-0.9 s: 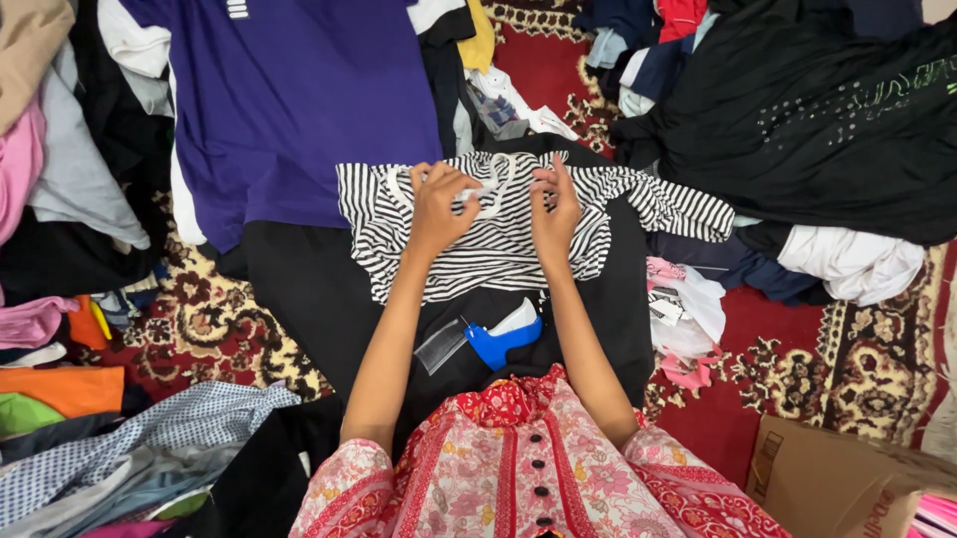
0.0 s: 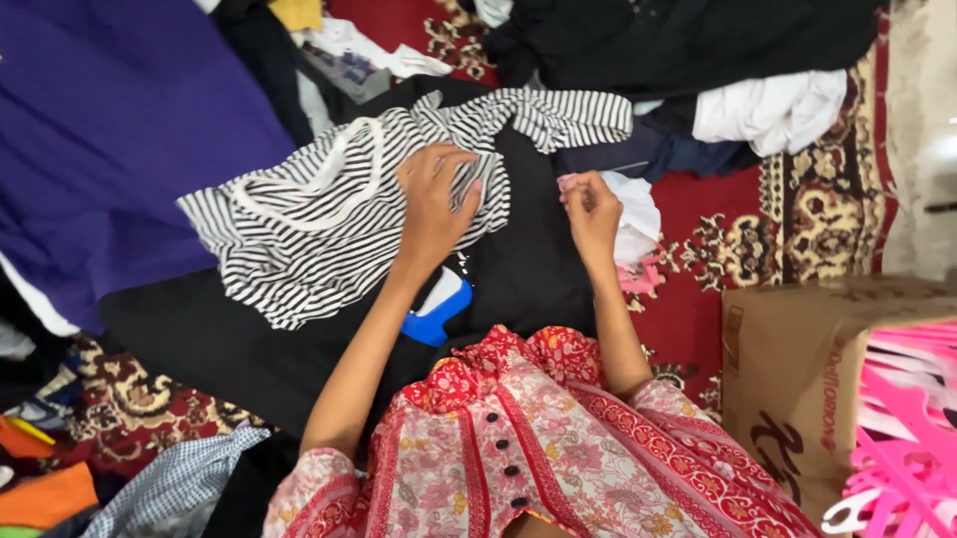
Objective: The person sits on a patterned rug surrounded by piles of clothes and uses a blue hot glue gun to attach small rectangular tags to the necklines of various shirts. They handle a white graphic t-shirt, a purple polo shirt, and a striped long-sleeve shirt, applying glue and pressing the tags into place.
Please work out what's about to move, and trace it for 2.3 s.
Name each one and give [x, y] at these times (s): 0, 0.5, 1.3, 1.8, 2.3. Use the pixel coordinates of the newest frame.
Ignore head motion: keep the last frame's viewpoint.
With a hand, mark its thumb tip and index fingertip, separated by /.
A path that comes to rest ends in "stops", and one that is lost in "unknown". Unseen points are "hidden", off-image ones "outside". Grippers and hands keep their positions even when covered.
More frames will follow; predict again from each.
small black-and-white patterned tag: hidden [606, 223] [611, 210] [559, 193] [468, 216]
left hand: [479, 181]/[476, 161] [592, 222]/[603, 203] [602, 221]/[610, 198] [560, 210]/[557, 191] [471, 232]/[467, 204]
right hand: [571, 187]/[564, 187] [604, 237]/[612, 215] [613, 207]/[621, 204] [562, 196]/[568, 186] [475, 208]/[476, 211]

